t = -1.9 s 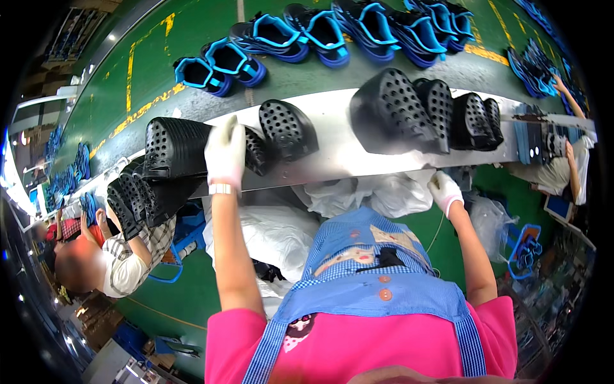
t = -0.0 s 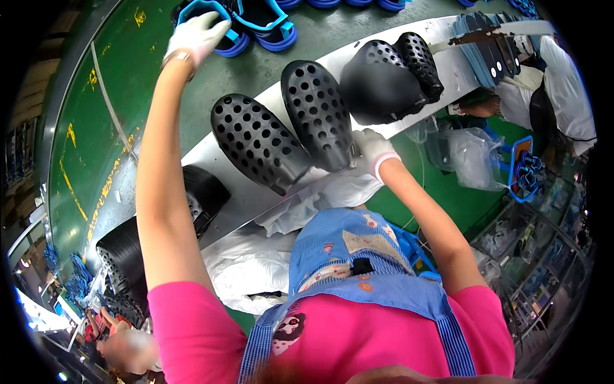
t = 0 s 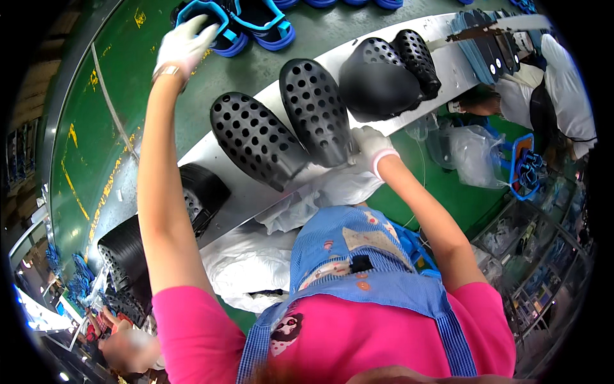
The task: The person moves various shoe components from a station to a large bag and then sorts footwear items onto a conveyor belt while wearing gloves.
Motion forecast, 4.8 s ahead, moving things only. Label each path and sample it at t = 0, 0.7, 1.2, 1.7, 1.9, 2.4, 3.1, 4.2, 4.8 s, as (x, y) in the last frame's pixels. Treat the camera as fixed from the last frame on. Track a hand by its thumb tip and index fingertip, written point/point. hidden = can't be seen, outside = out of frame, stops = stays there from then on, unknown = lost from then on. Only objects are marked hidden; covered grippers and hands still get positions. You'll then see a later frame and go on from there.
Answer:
blue chair with wooden slat seat: (415, 252) (415, 252) (415, 252) (430, 302) (426, 300) (411, 279) (433, 258) (436, 264) (436, 264)
white woven sack with loose crumpled top: (317, 198) (317, 198) (317, 198) (317, 198) (317, 198) (317, 198) (317, 198) (317, 198) (329, 159)
black and blue shoe: (213, 27) (224, 34) (224, 34) hidden hidden hidden hidden hidden hidden
left hand: (213, 27)/(201, 21) (204, 44)/(199, 39) (302, 231)/(290, 179) (399, 267)/(399, 260) (407, 269)/(405, 265) (421, 264)/(416, 262) (451, 239)/(443, 231) (401, 149)/(406, 141) (274, 179)/(250, 161)
right hand: (354, 160)/(358, 144) (376, 193)/(377, 190) (379, 295)/(377, 295) (387, 304)/(377, 297) (401, 299)/(399, 293) (371, 312)/(366, 307) (415, 279)/(406, 276) (370, 277)/(367, 276) (385, 230)/(383, 226)

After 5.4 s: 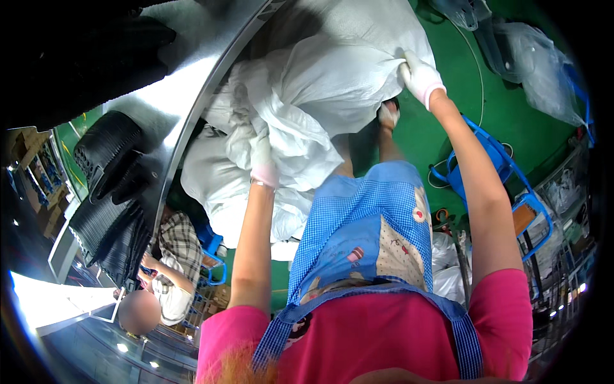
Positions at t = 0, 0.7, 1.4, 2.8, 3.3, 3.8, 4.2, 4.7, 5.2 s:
white woven sack with loose crumpled top: (321, 86) (285, 111) (295, 121) (306, 146) (290, 138) stops
full white sack tied with string: (358, 245) (358, 245) (358, 245) (358, 245) (358, 245) (358, 245) (358, 245) (345, 249) (336, 248)
left hand: (259, 132)/(266, 129) (180, 169)/(186, 149) (350, 170)/(320, 170) (265, 223)/(261, 213) (370, 247)/(366, 242) (407, 256)/(400, 251) (380, 256)/(380, 254) (363, 256)/(363, 257) (355, 258)/(357, 256)
right hand: (401, 64)/(399, 58) (363, 120)/(365, 124) (354, 149)/(355, 142) (312, 194)/(319, 178) (395, 182)/(389, 171) (422, 134)/(421, 125) (373, 196)/(372, 185) (327, 264)/(326, 261) (317, 267)/(321, 268)

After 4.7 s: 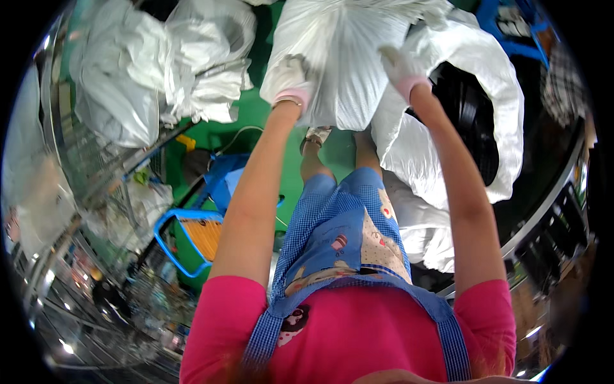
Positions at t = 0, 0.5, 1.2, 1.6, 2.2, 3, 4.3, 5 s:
full white sack tied with string: (341, 58) (350, 46) (340, 50) (335, 74) (325, 90) (330, 97) (288, 149) (275, 120)
left hand: (310, 76)/(301, 59) (328, 77)/(322, 73) (341, 75)/(339, 79) (336, 121)/(338, 120) (323, 141)/(324, 143) (322, 141)/(328, 142) (280, 169)/(284, 166) (274, 171)/(265, 169)
right hand: (384, 57)/(381, 50) outside outside outside (339, 18)/(340, 17) (343, 15)/(343, 15) (297, 73)/(291, 71) (287, 77)/(275, 74)

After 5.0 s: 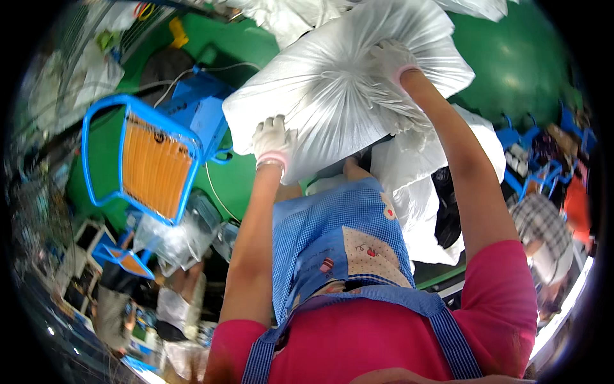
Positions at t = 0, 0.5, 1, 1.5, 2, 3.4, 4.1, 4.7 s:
full white sack tied with string: (345, 86) (328, 82) (350, 133) (340, 186) (269, 267) (255, 303) (262, 251) (266, 250)
left hand: (294, 130)/(280, 119) (277, 94)/(267, 90) (327, 168)/(317, 169) (321, 233)/(312, 228) (290, 325)/(283, 323) (289, 325)/(293, 322) (298, 273)/(298, 272) (302, 272)/(299, 273)
right hand: (381, 64)/(374, 52) (366, 35)/(358, 27) (425, 120)/(421, 103) (451, 187)/(446, 174) (400, 232)/(396, 224) (250, 272)/(248, 270) (275, 247)/(279, 243) (277, 233)/(278, 227)

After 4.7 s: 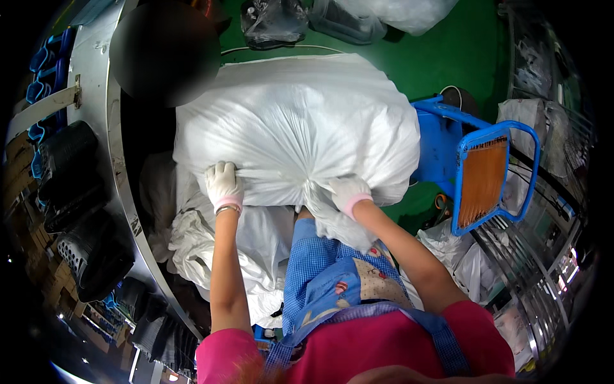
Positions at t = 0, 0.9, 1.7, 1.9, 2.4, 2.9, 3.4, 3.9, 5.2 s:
full white sack tied with string: (297, 134) (299, 132) (294, 125) (293, 116) (306, 125) (307, 137) (309, 138) (320, 131) (272, 134)
left hand: (238, 176)/(235, 168) (262, 157)/(264, 146) (277, 152)/(277, 144) (271, 146)/(271, 140) (271, 171)/(266, 157) (255, 173)/(256, 167) (250, 175)/(250, 171) (248, 170)/(250, 164) (236, 145)/(226, 148)
right hand: (336, 190)/(335, 187) (340, 141)/(338, 138) (361, 134)/(364, 128) (348, 132)/(353, 127) (416, 133)/(429, 131) (403, 197)/(392, 194) (386, 196)/(374, 188) (399, 168)/(391, 159) (274, 89)/(281, 71)

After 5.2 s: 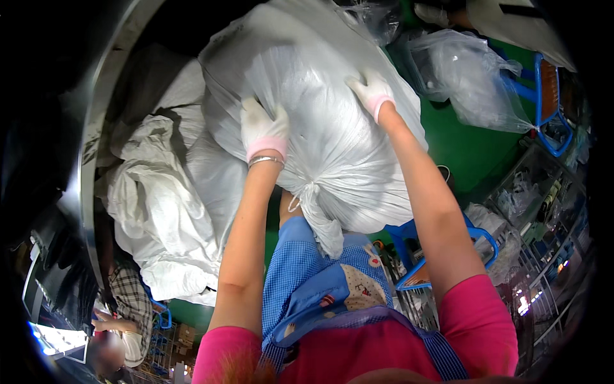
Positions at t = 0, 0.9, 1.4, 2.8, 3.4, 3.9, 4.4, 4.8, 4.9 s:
full white sack tied with string: (317, 120) (314, 126) (310, 134) (298, 129) (277, 132) (297, 139) (301, 136) (304, 134) (299, 139)
left hand: (277, 107)/(258, 100) (259, 115)/(257, 114) (269, 172)/(277, 167) (248, 192)/(258, 193) (266, 182)/(273, 185) (275, 170)/(281, 170) unknown
right hand: (347, 78)/(362, 66) (366, 121)/(366, 114) (364, 110)/(366, 108) (396, 66)/(402, 64) (398, 55)/(400, 57) (420, 79)/(421, 76) (436, 154)/(439, 152) (383, 207)/(376, 207) (381, 207)/(373, 206)

